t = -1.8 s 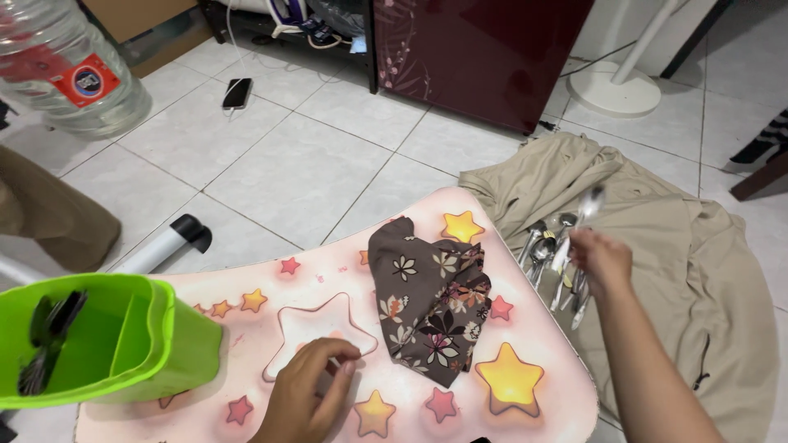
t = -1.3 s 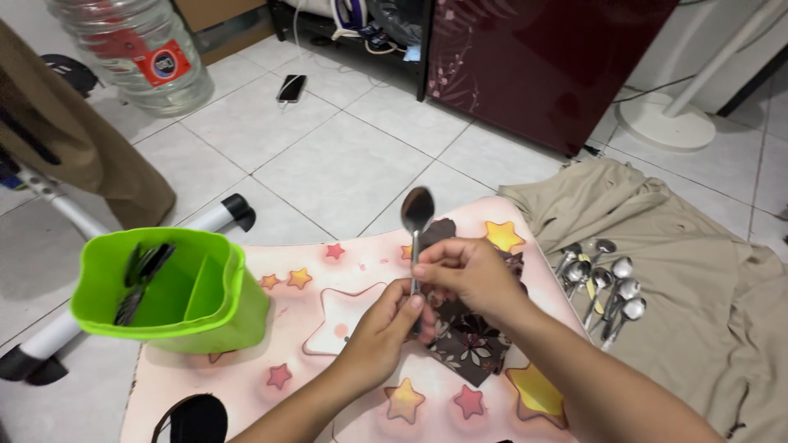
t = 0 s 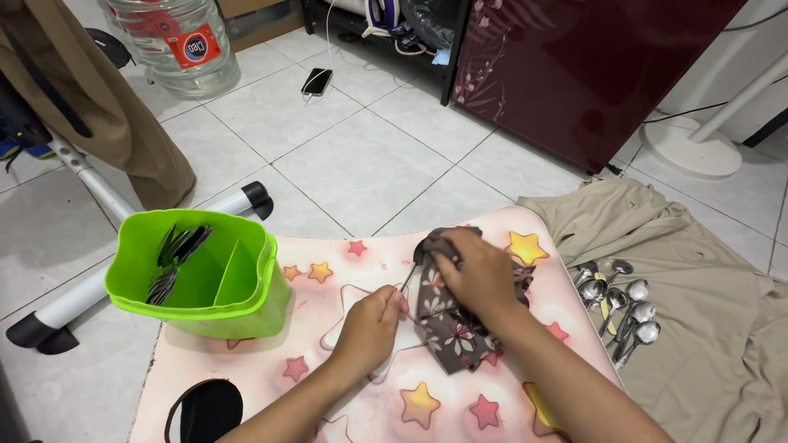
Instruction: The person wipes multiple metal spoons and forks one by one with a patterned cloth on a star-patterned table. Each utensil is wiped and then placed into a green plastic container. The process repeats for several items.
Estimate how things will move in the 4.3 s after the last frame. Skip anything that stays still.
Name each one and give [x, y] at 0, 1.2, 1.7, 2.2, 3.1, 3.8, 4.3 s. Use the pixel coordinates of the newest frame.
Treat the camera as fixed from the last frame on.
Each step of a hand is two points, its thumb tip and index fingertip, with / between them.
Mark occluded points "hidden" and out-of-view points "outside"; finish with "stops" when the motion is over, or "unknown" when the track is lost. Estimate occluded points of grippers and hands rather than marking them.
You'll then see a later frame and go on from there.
metal spoon: [406, 281] [407, 283] [391, 263] [407, 278] stops
brown floral cloth: [463, 303] [468, 303] [487, 304] [459, 309] [467, 312] stops
left hand: [395, 294]/[403, 316] [395, 296]/[400, 318] [365, 274]/[385, 295] [392, 294]/[394, 308] stops
right hand: [435, 252]/[440, 239] [440, 257]/[436, 244] [467, 262]/[459, 239] [436, 265]/[426, 249] [446, 260]/[435, 245] [442, 278]/[426, 259] [448, 259]/[439, 241]

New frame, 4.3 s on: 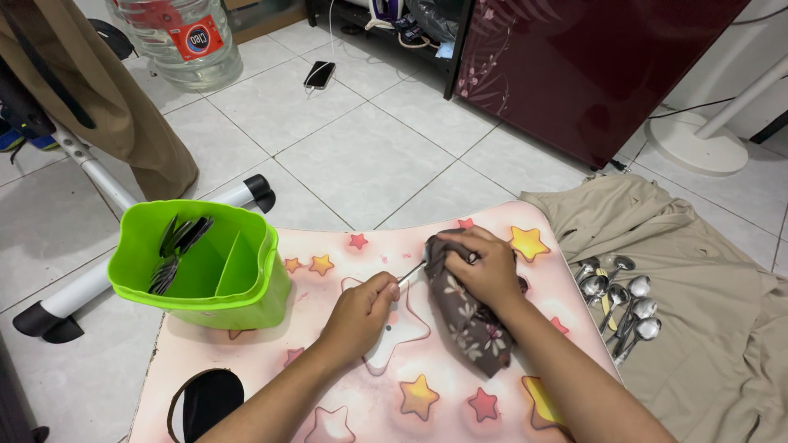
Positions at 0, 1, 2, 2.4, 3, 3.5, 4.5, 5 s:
metal spoon: [414, 271] [412, 272] [413, 277] [414, 273] [413, 275] [412, 277] [418, 279] [430, 272]
brown floral cloth: [469, 304] [468, 305] [470, 299] [469, 297] [468, 296] [467, 297] [476, 298] [482, 289]
left hand: [392, 289]/[398, 300] [391, 286]/[397, 300] [398, 290]/[401, 315] [399, 286]/[400, 312] [401, 289]/[398, 314] [402, 289]/[398, 316] [411, 295]/[411, 306] [414, 302]/[415, 316]
right hand: [449, 253]/[440, 234] [451, 254]/[443, 232] [428, 270]/[426, 260] [429, 267]/[425, 255] [425, 271]/[422, 257] [421, 277]/[418, 262] [433, 266]/[433, 257] [442, 256]/[443, 247]

